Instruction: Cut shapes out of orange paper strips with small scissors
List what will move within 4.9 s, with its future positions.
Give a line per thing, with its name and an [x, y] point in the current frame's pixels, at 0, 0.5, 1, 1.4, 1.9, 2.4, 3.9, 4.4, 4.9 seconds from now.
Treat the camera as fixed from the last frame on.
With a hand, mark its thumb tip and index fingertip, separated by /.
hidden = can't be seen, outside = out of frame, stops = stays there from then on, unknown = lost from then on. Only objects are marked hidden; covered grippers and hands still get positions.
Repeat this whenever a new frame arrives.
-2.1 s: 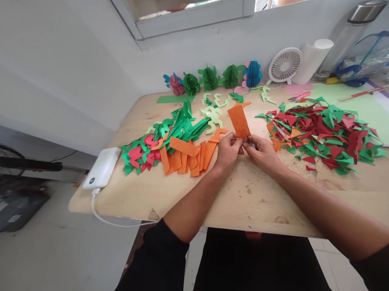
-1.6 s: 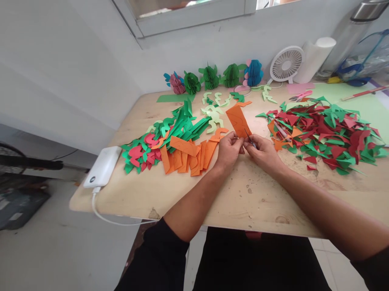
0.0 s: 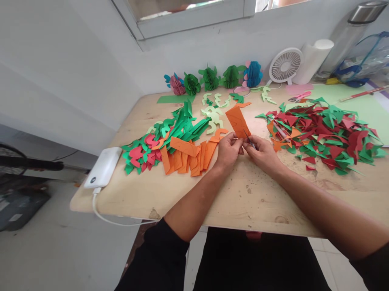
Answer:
left hand: [245, 138]/[243, 142] [245, 138]/[242, 142] [243, 137]/[240, 141] [241, 138]/[240, 139] [242, 138]/[239, 139] [243, 139]/[242, 139] [238, 137]/[236, 138] stops

